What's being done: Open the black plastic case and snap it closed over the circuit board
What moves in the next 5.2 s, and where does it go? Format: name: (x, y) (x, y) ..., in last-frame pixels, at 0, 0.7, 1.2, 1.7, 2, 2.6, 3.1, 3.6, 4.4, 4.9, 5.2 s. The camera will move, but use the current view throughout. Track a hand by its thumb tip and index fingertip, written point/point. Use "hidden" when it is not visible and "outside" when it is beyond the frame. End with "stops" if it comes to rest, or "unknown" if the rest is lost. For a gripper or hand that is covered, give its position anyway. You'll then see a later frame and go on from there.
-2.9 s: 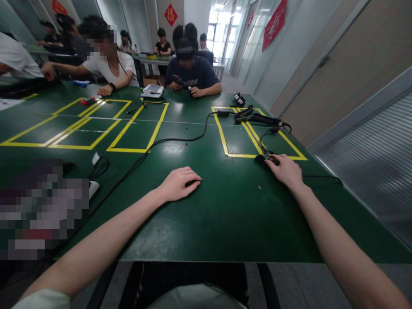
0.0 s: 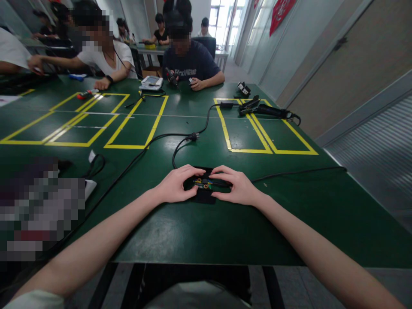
black plastic case bottom half: (205, 197) (205, 197) (207, 195) (206, 192) (207, 192) (207, 192) (207, 192) (207, 187) stops
left hand: (195, 187)/(206, 175) (197, 181)/(198, 175) (195, 193)/(195, 170) (195, 189)/(196, 169) (190, 179)/(193, 170) (192, 174)/(186, 183) (192, 180)/(185, 186) (193, 184)/(185, 186) (192, 187)/(187, 188) (196, 185)/(191, 186) (194, 180)/(198, 168)
right hand: (212, 193)/(207, 180) (215, 192)/(207, 180) (216, 189)/(207, 177) (215, 187)/(208, 172) (221, 180)/(220, 174) (224, 173)/(222, 180) (221, 176)/(220, 182) (221, 179)/(221, 182) (218, 180)/(222, 189) (216, 182)/(221, 186) (216, 178)/(212, 166)

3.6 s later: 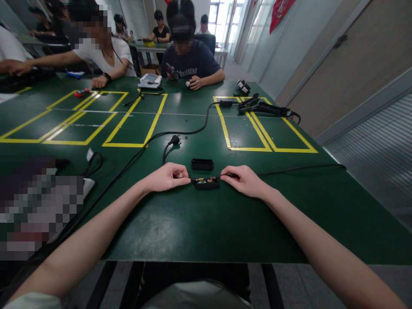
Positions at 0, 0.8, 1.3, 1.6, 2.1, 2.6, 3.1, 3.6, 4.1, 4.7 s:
black plastic case top half: (202, 164) (202, 164) (202, 164) (202, 164) (206, 169) (205, 170) (206, 172) (205, 180) (209, 179) (207, 185)
left hand: (193, 182)/(185, 185) (191, 185)/(186, 187) (195, 183)/(190, 185) (193, 178)/(197, 166) (195, 179)/(203, 174) (195, 179)/(195, 168) (193, 179)/(202, 163) (190, 184)/(201, 178) (199, 187)/(205, 176) (201, 191)/(202, 184)
right hand: (220, 178)/(220, 180) (218, 178)/(222, 187) (216, 181)/(220, 184) (216, 176)/(212, 165) (215, 173)/(212, 172) (215, 174)/(210, 164) (215, 174)/(212, 169) (213, 187)/(215, 182) (211, 187)/(211, 180) (207, 190)/(205, 183)

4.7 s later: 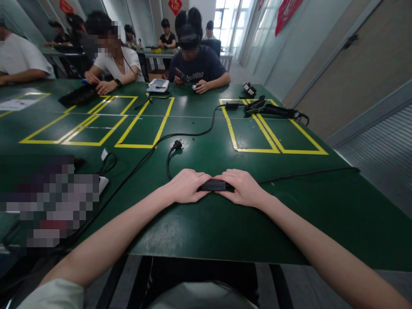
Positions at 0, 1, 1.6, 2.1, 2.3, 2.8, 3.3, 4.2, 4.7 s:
black plastic case bottom half: (215, 189) (215, 188) (212, 187) (281, 138) (307, 138) (329, 143) (305, 149) (305, 156) (305, 159)
black plastic case top half: (215, 185) (215, 184) (213, 183) (284, 133) (308, 134) (329, 138) (306, 144) (305, 150) (305, 152)
left hand: (208, 191)/(209, 184) (213, 189)/(198, 187) (211, 191)/(203, 186) (206, 181)/(213, 173) (207, 184)/(212, 177) (207, 187)/(212, 183) stops
right hand: (215, 190)/(212, 183) (216, 191)/(207, 178) (212, 192)/(206, 180) (286, 133)/(282, 133) (310, 134)/(311, 136) (331, 136)/(326, 143) (303, 145)/(312, 150) unknown

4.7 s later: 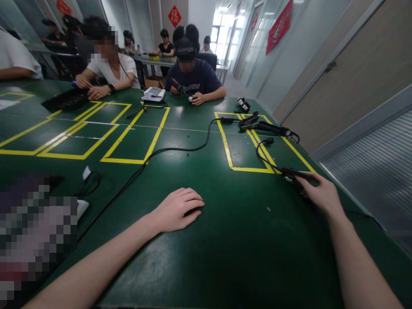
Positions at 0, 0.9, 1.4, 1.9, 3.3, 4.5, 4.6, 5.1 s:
green circuit board with black power cord: hidden (289, 177) (282, 171) (276, 165) (212, 208) (200, 205) stops
black plastic case bottom half: (298, 179) (296, 183) (285, 176) (274, 170) (199, 225) (199, 219) stops
black plastic case top half: (299, 175) (275, 160) (275, 160) (271, 159) (205, 186) (203, 190) stops
left hand: (200, 211)/(205, 208) (201, 211)/(204, 209) (201, 211)/(204, 210) (200, 211)/(204, 209) (198, 216)/(203, 194) (197, 206)/(197, 198) (192, 201)/(193, 198) (186, 203)/(188, 202)

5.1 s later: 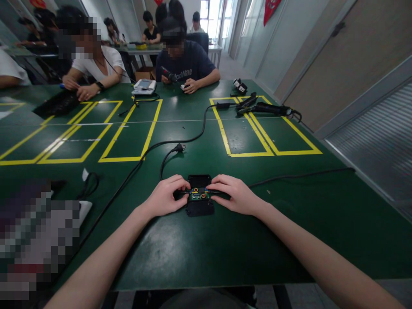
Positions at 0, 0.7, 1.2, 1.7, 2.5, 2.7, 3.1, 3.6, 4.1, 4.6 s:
green circuit board with black power cord: (200, 194) (200, 192) (202, 189) (201, 195) (199, 206) (200, 201) (200, 199) (201, 196) stops
black plastic case bottom half: (200, 208) (200, 208) (200, 208) (200, 208) (200, 209) (200, 203) (200, 201) stops
left hand: (186, 194)/(188, 193) (186, 191)/(178, 194) (189, 186)/(178, 194) (187, 186)/(175, 196) (182, 196)/(175, 202) (182, 196)/(176, 199) (183, 196)/(178, 200) (185, 194)/(189, 191) (189, 192)/(190, 198) (187, 193)/(194, 184)
right hand: (212, 196)/(206, 190) (215, 190)/(212, 189) (216, 188)/(215, 188) (216, 192)/(213, 190) (212, 200)/(209, 199) (213, 197)/(211, 195) (213, 196)/(211, 195) (215, 190)/(215, 195) (214, 187)/(213, 186) (214, 188)/(207, 180)

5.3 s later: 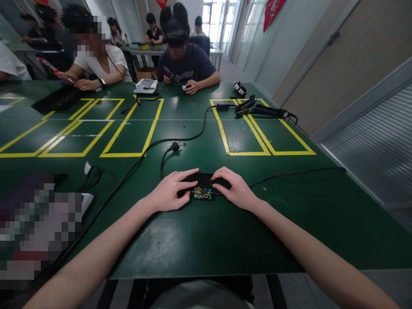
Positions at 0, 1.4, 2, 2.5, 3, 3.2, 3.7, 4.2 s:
black plastic case top half: (203, 179) (202, 193) (206, 188) (209, 193) (209, 190) (209, 190) (202, 186) (203, 185)
left hand: (188, 192)/(199, 186) (190, 202)/(195, 200) (199, 192)/(200, 185) (206, 199)/(212, 178) (202, 194)/(213, 174) (203, 194)/(213, 174) (206, 195)/(204, 182) (206, 193)/(197, 185)
right hand: (214, 183)/(211, 183) (210, 202)/(211, 196) (208, 195)/(204, 185) (206, 200)/(200, 188) (208, 195)/(198, 187) (208, 195)/(198, 186) (211, 192)/(200, 186) (209, 191)/(205, 184)

